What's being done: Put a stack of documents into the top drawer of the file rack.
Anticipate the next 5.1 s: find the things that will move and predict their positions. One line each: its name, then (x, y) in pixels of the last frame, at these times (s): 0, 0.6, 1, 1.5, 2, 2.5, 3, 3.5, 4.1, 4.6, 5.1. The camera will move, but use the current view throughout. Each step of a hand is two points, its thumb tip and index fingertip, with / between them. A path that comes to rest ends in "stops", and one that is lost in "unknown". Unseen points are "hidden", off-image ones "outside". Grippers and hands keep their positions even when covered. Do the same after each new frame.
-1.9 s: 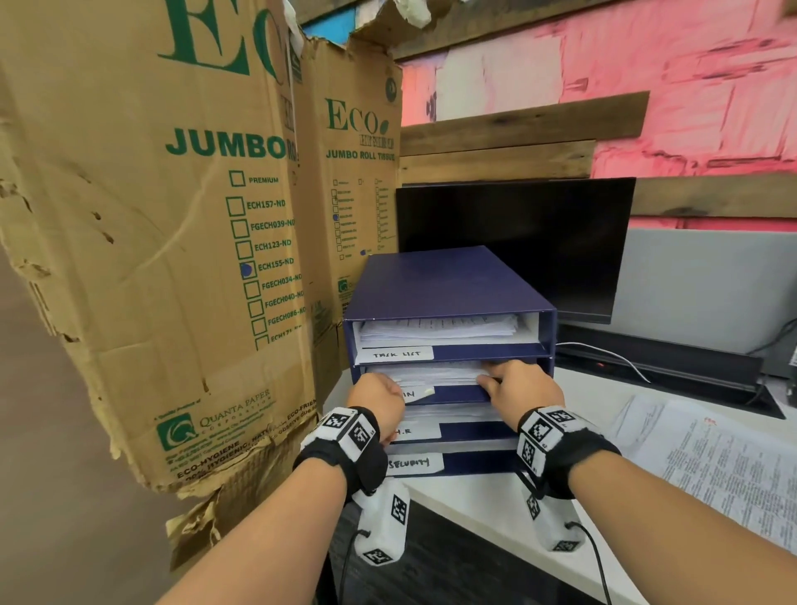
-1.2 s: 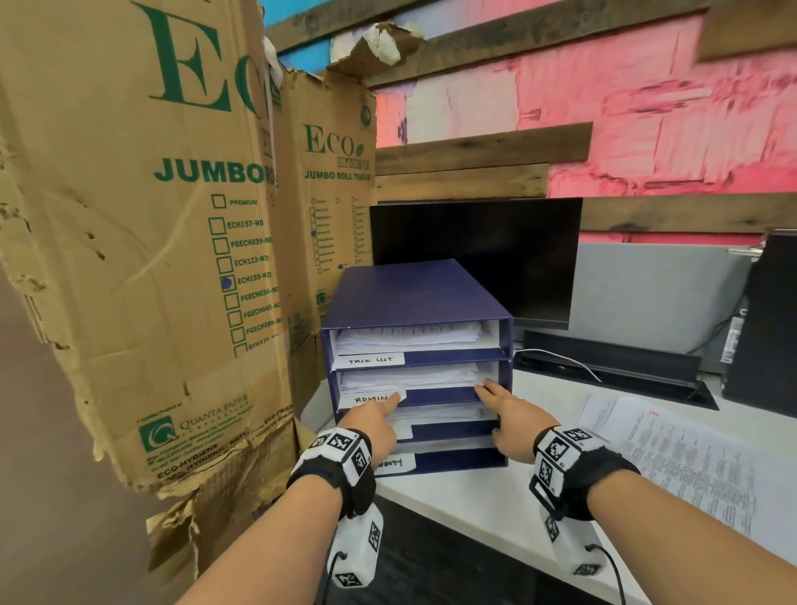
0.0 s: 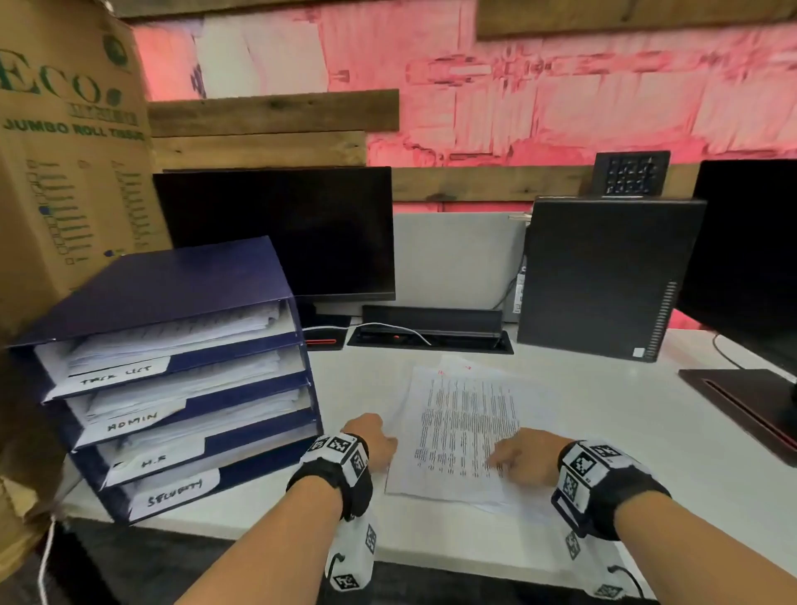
stack of printed sheets marked HR: (463, 430) (470, 435) (472, 422) (466, 448) (470, 446) (473, 444) (476, 447) (466, 448) (459, 436) (459, 402) (454, 378)
left hand: (393, 438)/(377, 426) (435, 430)/(410, 434) (412, 428)/(402, 407) (410, 446)/(394, 388) (428, 436)/(394, 416) (418, 429)/(397, 410) (415, 422)/(409, 414) (406, 416)/(407, 407) (401, 405)/(404, 388) (390, 376)/(381, 353) (402, 353)/(380, 331)
right hand: (515, 463)/(486, 460) (513, 459)/(493, 463) (524, 449)/(515, 450) (508, 460)/(524, 443) (517, 449)/(523, 434) (522, 444)/(521, 435) (526, 447)/(522, 438) (521, 447)/(521, 436) (514, 418)/(544, 391) (531, 368)/(525, 349) (508, 371)/(512, 326)

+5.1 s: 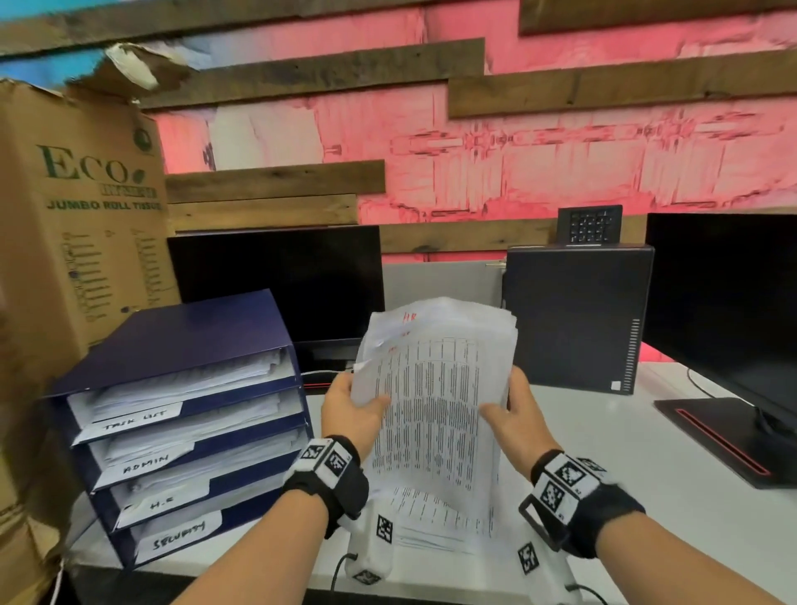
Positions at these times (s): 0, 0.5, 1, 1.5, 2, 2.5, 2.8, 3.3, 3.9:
stack of printed sheets marked HR: (432, 412) (429, 419) (423, 413) (424, 416) (425, 416) (421, 417) (422, 417) (419, 419) (421, 428)
left hand: (389, 392)/(369, 373) (390, 400)/(348, 369) (344, 370)/(346, 370) (346, 396)/(345, 397) (355, 397)/(353, 400) (358, 389)/(364, 375) (369, 398)/(355, 353) (363, 384)/(344, 357) (366, 411)/(345, 396)
right hand: (481, 404)/(482, 364) (463, 431)/(478, 384) (470, 407)/(472, 386) (472, 405)/(471, 386) (475, 406)/(471, 388) (473, 407)/(468, 390) (473, 407)/(468, 390) (476, 411)/(469, 394) (461, 436)/(470, 409)

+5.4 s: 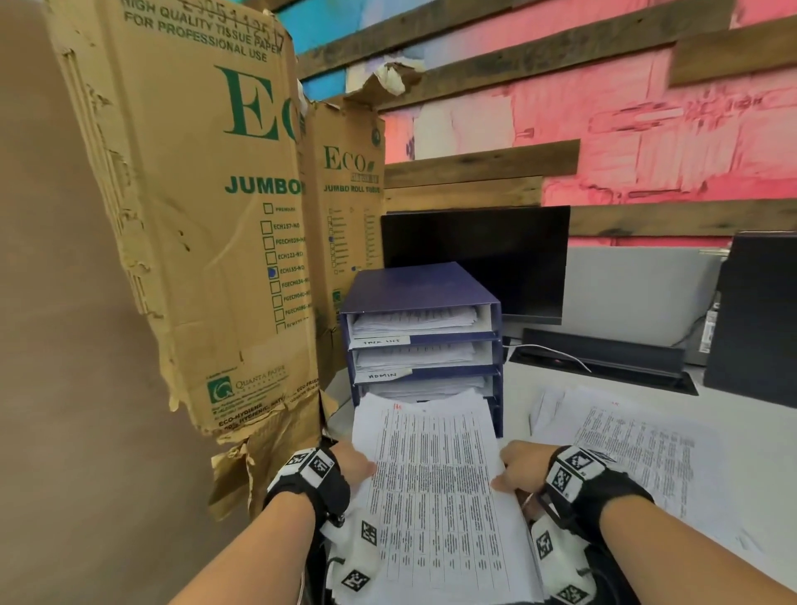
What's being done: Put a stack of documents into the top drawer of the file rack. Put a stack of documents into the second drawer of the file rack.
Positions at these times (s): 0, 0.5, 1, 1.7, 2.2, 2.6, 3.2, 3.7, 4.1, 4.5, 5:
stack of printed sheets marked HR: (433, 489) (438, 449) (426, 408) (426, 386) stops
stack of printed sheets marked HR: (635, 449) (635, 449) (635, 449) (635, 449) (635, 449) (635, 449) (638, 430) (639, 415) (653, 435) (702, 424) (751, 417)
left hand: (368, 454)/(351, 453) (379, 407)/(374, 424) (371, 414)/(366, 409) (397, 402)/(394, 392) (404, 410)/(416, 406) (475, 423)/(478, 430) (566, 442)/(553, 433) (550, 413)/(556, 412) (563, 429)/(546, 411) (555, 413)/(545, 409) (534, 387)/(543, 381)
right hand: (490, 478)/(503, 477) (500, 422)/(495, 429) (471, 407)/(474, 409) (464, 392)/(463, 388) (493, 416)/(481, 401) (591, 442)/(574, 438) (688, 488)/(666, 477) (665, 462)/(702, 443) (692, 479)/(697, 470) (766, 459)/(764, 462) outside

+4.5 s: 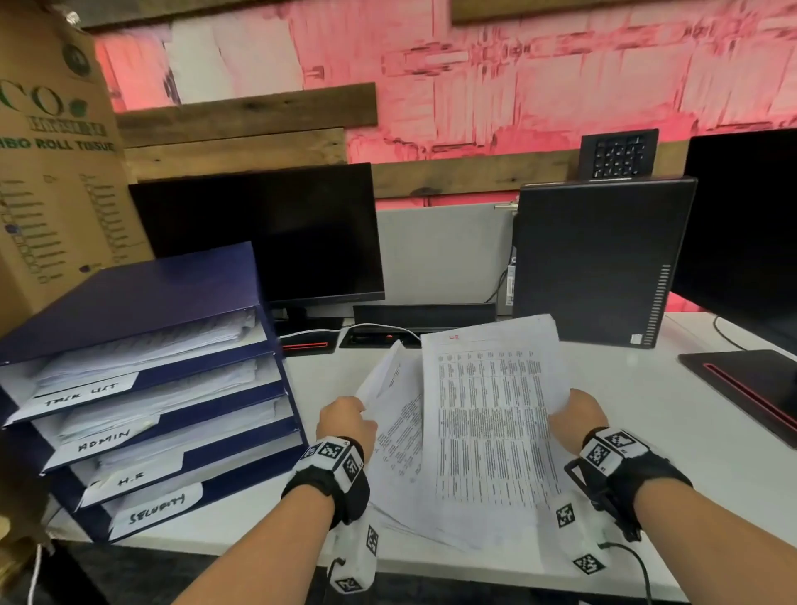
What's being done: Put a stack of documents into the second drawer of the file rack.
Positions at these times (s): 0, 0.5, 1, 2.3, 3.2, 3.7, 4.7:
stack of printed sheets marked HR: (488, 427) (524, 415) (530, 419) (529, 454) (540, 447) (530, 414) (548, 423)
left hand: (368, 418)/(361, 412) (340, 394)/(351, 383) (360, 418)/(366, 415) (403, 438)/(371, 422) (362, 398)/(362, 395) (376, 398)/(379, 385) (408, 450)/(351, 424)
right hand: (555, 412)/(554, 414) (593, 424)/(596, 423) (597, 428)/(596, 428) (598, 436)/(600, 440) (603, 423)/(601, 428) (605, 398)/(596, 395) (625, 421)/(621, 416)

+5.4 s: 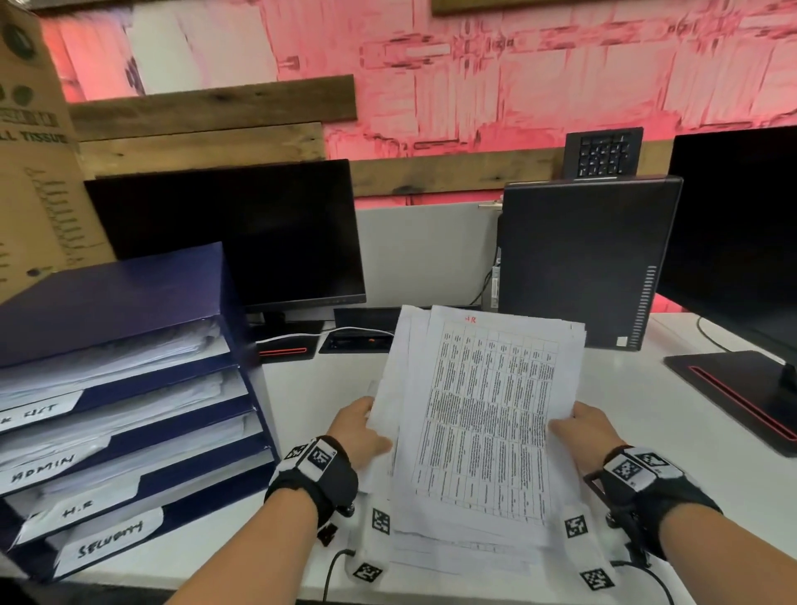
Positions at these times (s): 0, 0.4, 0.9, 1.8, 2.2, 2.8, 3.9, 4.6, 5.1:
stack of printed sheets marked HR: (483, 424) (507, 424) (536, 449) (532, 443) (530, 454) (449, 334) outside outside (134, 581)
left hand: (391, 442)/(389, 412) (438, 442)/(441, 428) (392, 476)/(364, 453) (419, 466)/(401, 446) (397, 474)/(371, 449) (389, 310)/(371, 284) (81, 535)/(91, 516) (51, 604)/(56, 592) (30, 521)/(46, 515)
right hand: (559, 428)/(549, 421) (578, 422)/(574, 408) (615, 443)/(608, 437) (610, 438)/(606, 422) (615, 444)/(604, 430) (518, 333)/(517, 300) (283, 508)/(260, 478) (267, 523)/(254, 531) (235, 477)/(212, 467)

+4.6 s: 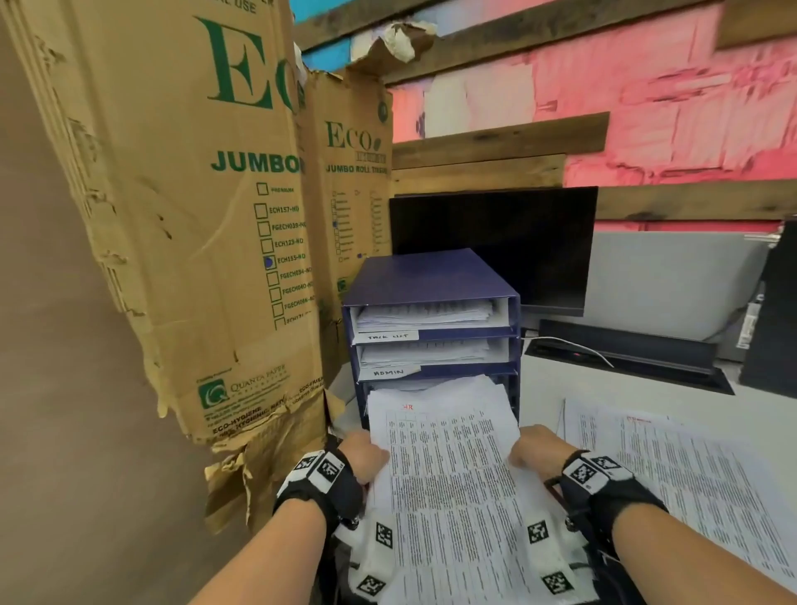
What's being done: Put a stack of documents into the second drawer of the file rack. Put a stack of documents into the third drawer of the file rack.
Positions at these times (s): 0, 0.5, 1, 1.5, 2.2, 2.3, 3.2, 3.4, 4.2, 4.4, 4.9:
stack of printed sheets marked HR: (448, 486) (441, 458) (442, 423) (433, 385) stops
stack of printed sheets marked ADMIN: (679, 480) (679, 480) (679, 480) (679, 480) (679, 480) (679, 480) (679, 480) (679, 480) (682, 497) (685, 493) (684, 452)
left hand: (386, 455)/(380, 452) (375, 403)/(375, 404) (383, 410)/(373, 399) (391, 403)/(397, 400) (394, 387)/(406, 395) (394, 388)/(405, 394) (544, 444)/(538, 456) (584, 452)/(557, 449) (577, 445)/(572, 436) (585, 444)/(580, 428) (576, 398)/(575, 388)
right hand: (518, 461)/(515, 461) (502, 417)/(487, 404) (502, 434)/(497, 433) (477, 383)/(478, 387) (472, 384)/(469, 382) (476, 384)/(469, 387) (683, 479)/(679, 472) (701, 502)/(683, 477) (726, 515)/(787, 499) (733, 513)/(778, 484) (747, 461)/(749, 450)

